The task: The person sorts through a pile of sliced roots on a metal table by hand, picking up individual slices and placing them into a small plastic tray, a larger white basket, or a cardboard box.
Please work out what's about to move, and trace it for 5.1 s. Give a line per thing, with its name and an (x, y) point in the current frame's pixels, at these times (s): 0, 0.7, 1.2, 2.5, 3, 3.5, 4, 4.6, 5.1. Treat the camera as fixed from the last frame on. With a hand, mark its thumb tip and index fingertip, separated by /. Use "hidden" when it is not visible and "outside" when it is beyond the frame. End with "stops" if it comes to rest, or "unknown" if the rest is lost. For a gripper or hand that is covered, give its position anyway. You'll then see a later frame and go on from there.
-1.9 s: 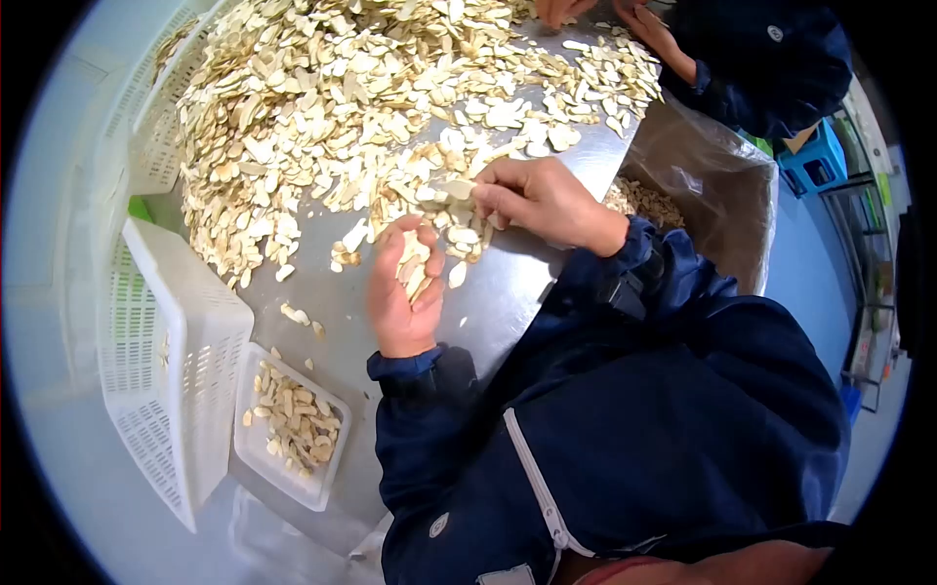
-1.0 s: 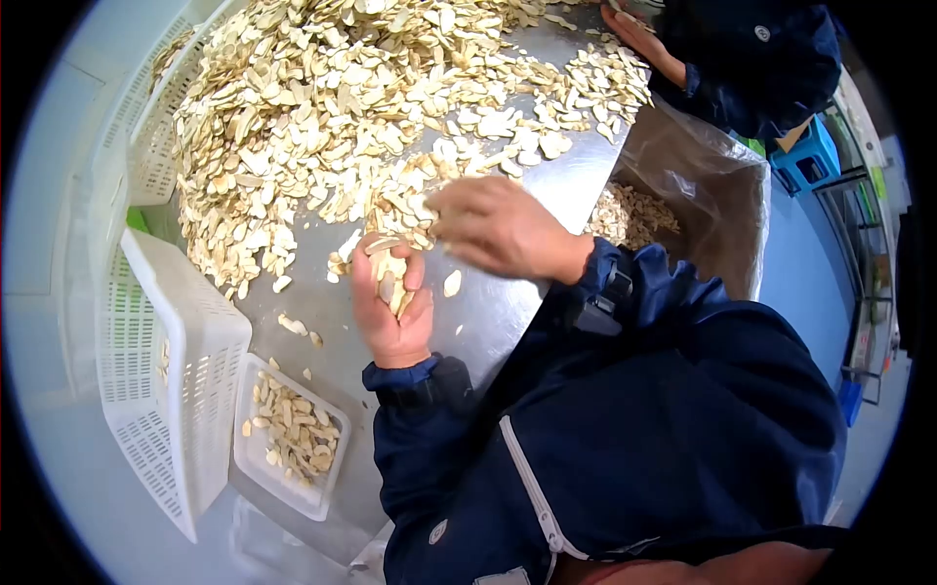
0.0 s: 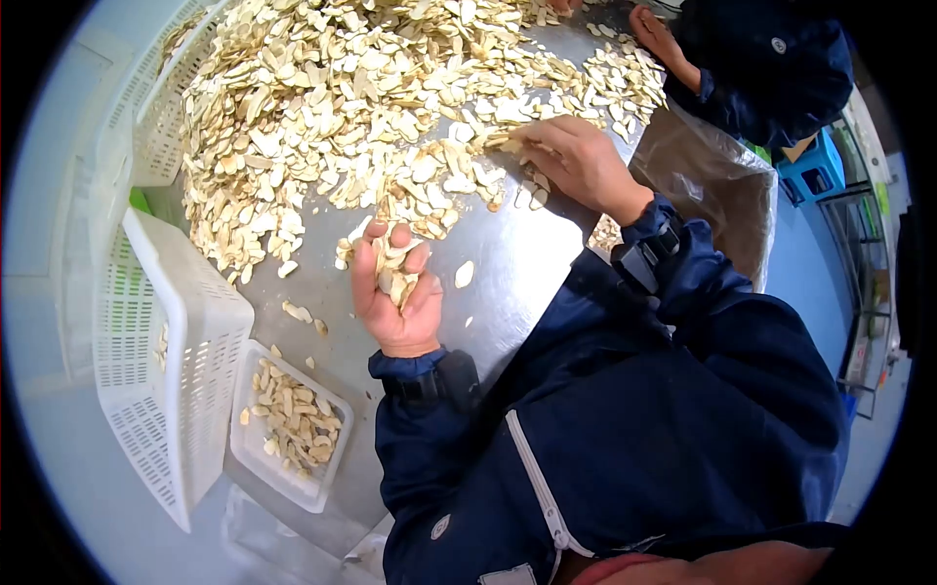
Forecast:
handful of pale root slices: (392, 269) (394, 265) (390, 269) (374, 271) (340, 285) (335, 286) (337, 287) (339, 285) (345, 285)
left hand: (356, 251)/(373, 227) (362, 245)/(377, 223) (358, 245)/(375, 227) (347, 251)/(359, 234) (309, 270)/(314, 251) (306, 273)/(311, 254) (307, 273)/(311, 252) (309, 270)/(314, 250) (314, 266)/(321, 249)
right hand: (528, 157)/(517, 136) (539, 125)/(534, 111) (521, 233)/(506, 220) (542, 161)/(532, 147) (445, 261)/(418, 236) (439, 173)/(425, 150) (530, 119)/(505, 99) (500, 250)/(479, 240) (479, 192)/(461, 174)

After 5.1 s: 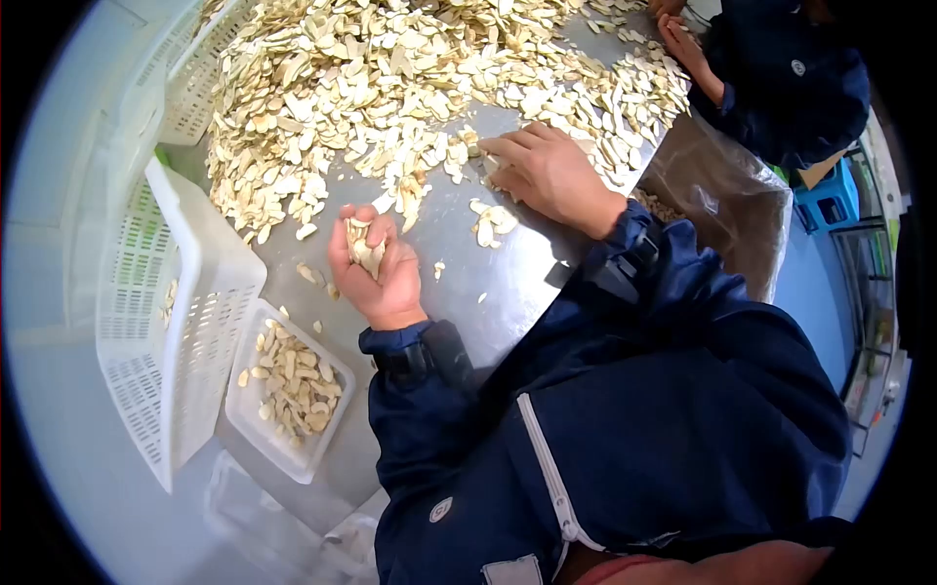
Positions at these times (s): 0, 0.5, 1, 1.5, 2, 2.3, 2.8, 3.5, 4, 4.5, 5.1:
handful of pale root slices: (365, 247) (368, 246) (372, 244) (397, 237) (402, 235) (414, 236) (436, 230) (417, 233) stops
small cluster of root slices: (492, 222) (492, 222) (492, 222) (492, 222) (492, 222) (492, 222) (492, 222) (492, 222) (492, 222) (497, 182) (648, 141)
left hand: (336, 226)/(345, 209) (338, 224)/(346, 208) (345, 221)/(356, 203) (370, 213)/(388, 199) (375, 210)/(397, 196) (392, 204)/(413, 192) (405, 195)/(445, 185) (386, 210)/(414, 188) (385, 209)/(412, 188) (375, 211)/(401, 189) (384, 207)/(405, 193)
right hand: (505, 171)/(489, 153) (553, 153)/(533, 132) (583, 191)/(568, 173) (507, 189)/(502, 167) (538, 155)/(533, 141) (531, 146)/(523, 129) (497, 157)/(480, 136) (590, 148)/(586, 129) (611, 151)/(594, 134) (503, 245)/(489, 228) (662, 157)/(661, 141)

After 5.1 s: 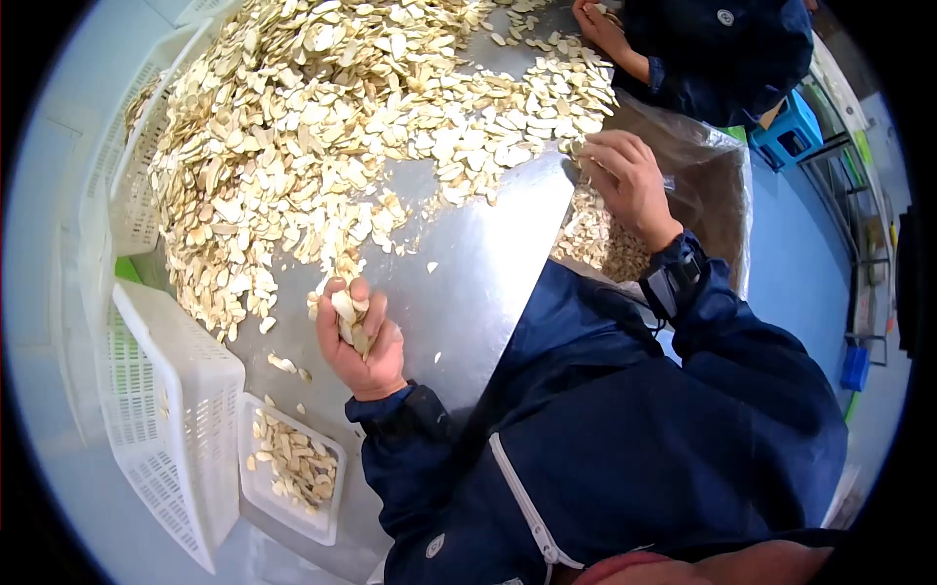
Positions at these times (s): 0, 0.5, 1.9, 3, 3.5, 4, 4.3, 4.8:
handful of pale root slices: (351, 319) (354, 317) (354, 316) (374, 306) (165, 437) hidden hidden hidden
short pale root slice: hidden hidden hidden (445, 227) (437, 262) (441, 277) (448, 280) (414, 267)
left hand: (320, 301)/(333, 285) (322, 299)/(336, 279) (321, 299)/(340, 278) (342, 292)/(349, 272) (166, 421)/(126, 395) (292, 365)/(304, 343) (434, 276)/(437, 278) (418, 279)/(415, 280)
right hand: (591, 166)/(585, 149) (595, 150)/(591, 124) (574, 169)/(557, 158) (454, 231)/(447, 223) (448, 263)/(443, 259) (457, 265)/(444, 260) (460, 269)/(446, 262) (437, 277)/(429, 266)

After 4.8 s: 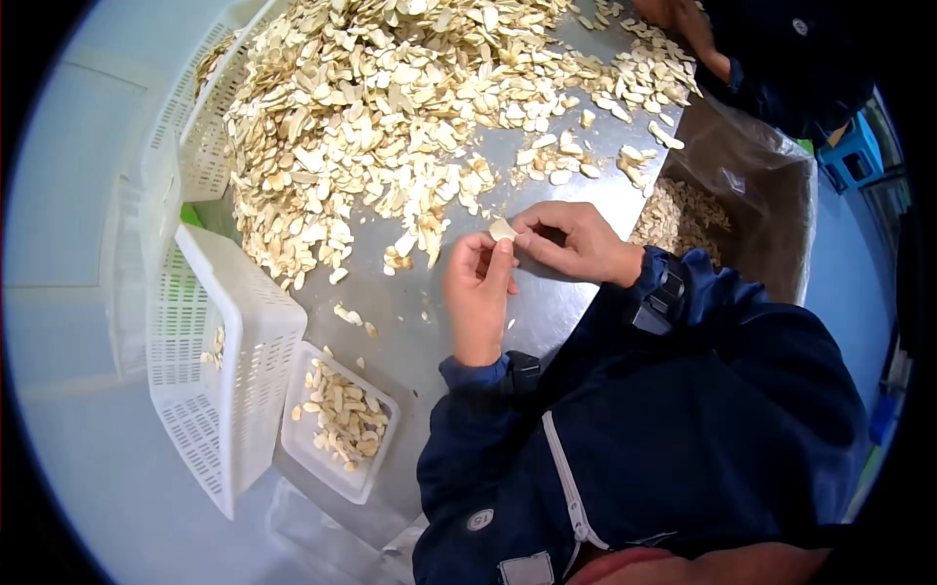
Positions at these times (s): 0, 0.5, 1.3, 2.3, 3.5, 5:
left hand: (505, 242)/(501, 243) (500, 242)/(495, 240) (444, 244)/(454, 246) (480, 258)/(470, 250) (458, 255)/(461, 241) (484, 247)/(502, 248)
right hand: (524, 242)/(516, 230) (532, 237)/(524, 225) (580, 162)/(571, 141) (405, 161)/(387, 137) (296, 85)/(296, 65) (551, 213)/(525, 206)

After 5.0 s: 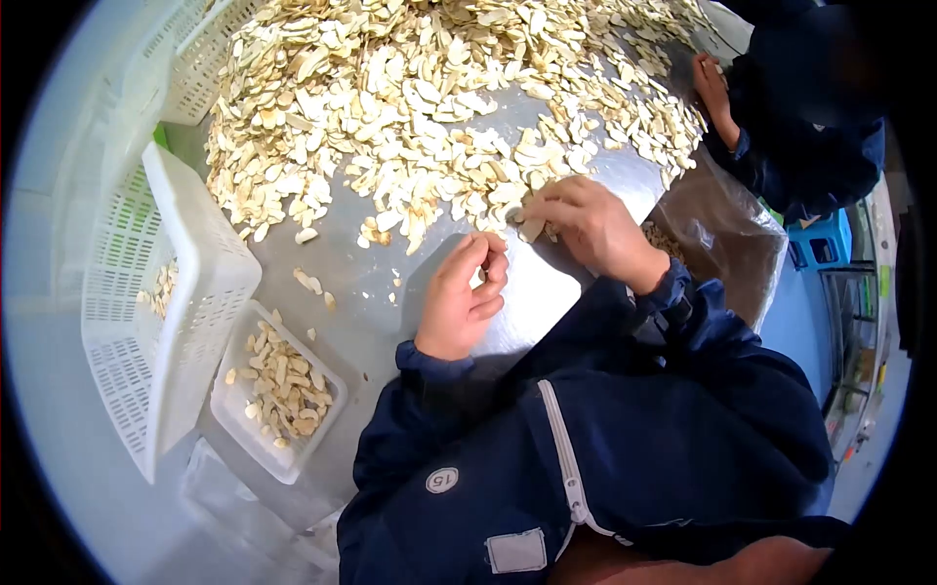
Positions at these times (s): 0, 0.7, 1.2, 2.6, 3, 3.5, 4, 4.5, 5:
left hand: (479, 241)/(496, 247) (474, 238)/(492, 241) (474, 238)/(490, 240) (453, 235)/(457, 243) (468, 234)/(467, 239) (463, 230)/(464, 242) (457, 232)/(455, 246) stops
right hand: (551, 224)/(530, 211) (522, 217)/(512, 197) (549, 193)/(537, 169) (568, 205)/(561, 184) (562, 196)/(562, 165) (579, 173)/(576, 162) (571, 181)/(569, 170) (574, 185)/(569, 172) (599, 255)/(591, 249)

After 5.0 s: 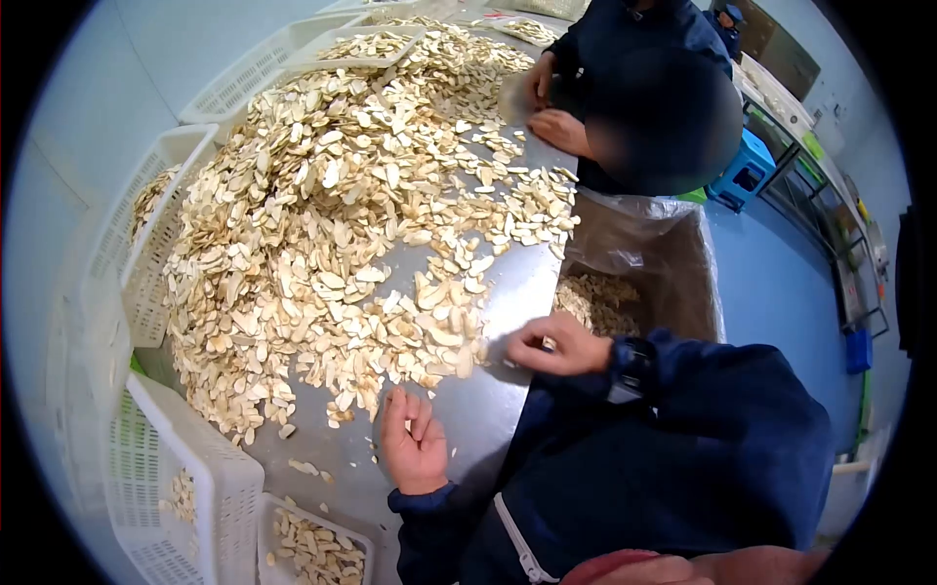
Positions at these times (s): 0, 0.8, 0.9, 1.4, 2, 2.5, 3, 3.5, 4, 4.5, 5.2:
oblong pale root slice: hidden hidden hidden hidden hidden hidden hidden hidden (455, 368) (442, 331) hidden
left hand: (393, 394)/(400, 406) (396, 392)/(403, 405) (396, 392)/(403, 405) (396, 392)/(403, 405) (397, 394)/(401, 407) (398, 392)/(403, 401) (399, 390)/(406, 394) (399, 392)/(403, 395) (397, 391)/(403, 394) (412, 388)/(432, 369) (410, 392)/(411, 377)
right hand: (517, 355)/(512, 352) (585, 392)/(595, 394) (585, 392)/(595, 394) (586, 392)/(596, 393) (549, 395)/(560, 390) (463, 350)/(463, 333) (463, 293)/(458, 280) (461, 320)/(447, 307) (474, 369)/(456, 359) (452, 340)/(433, 316) (488, 210)/(497, 160)

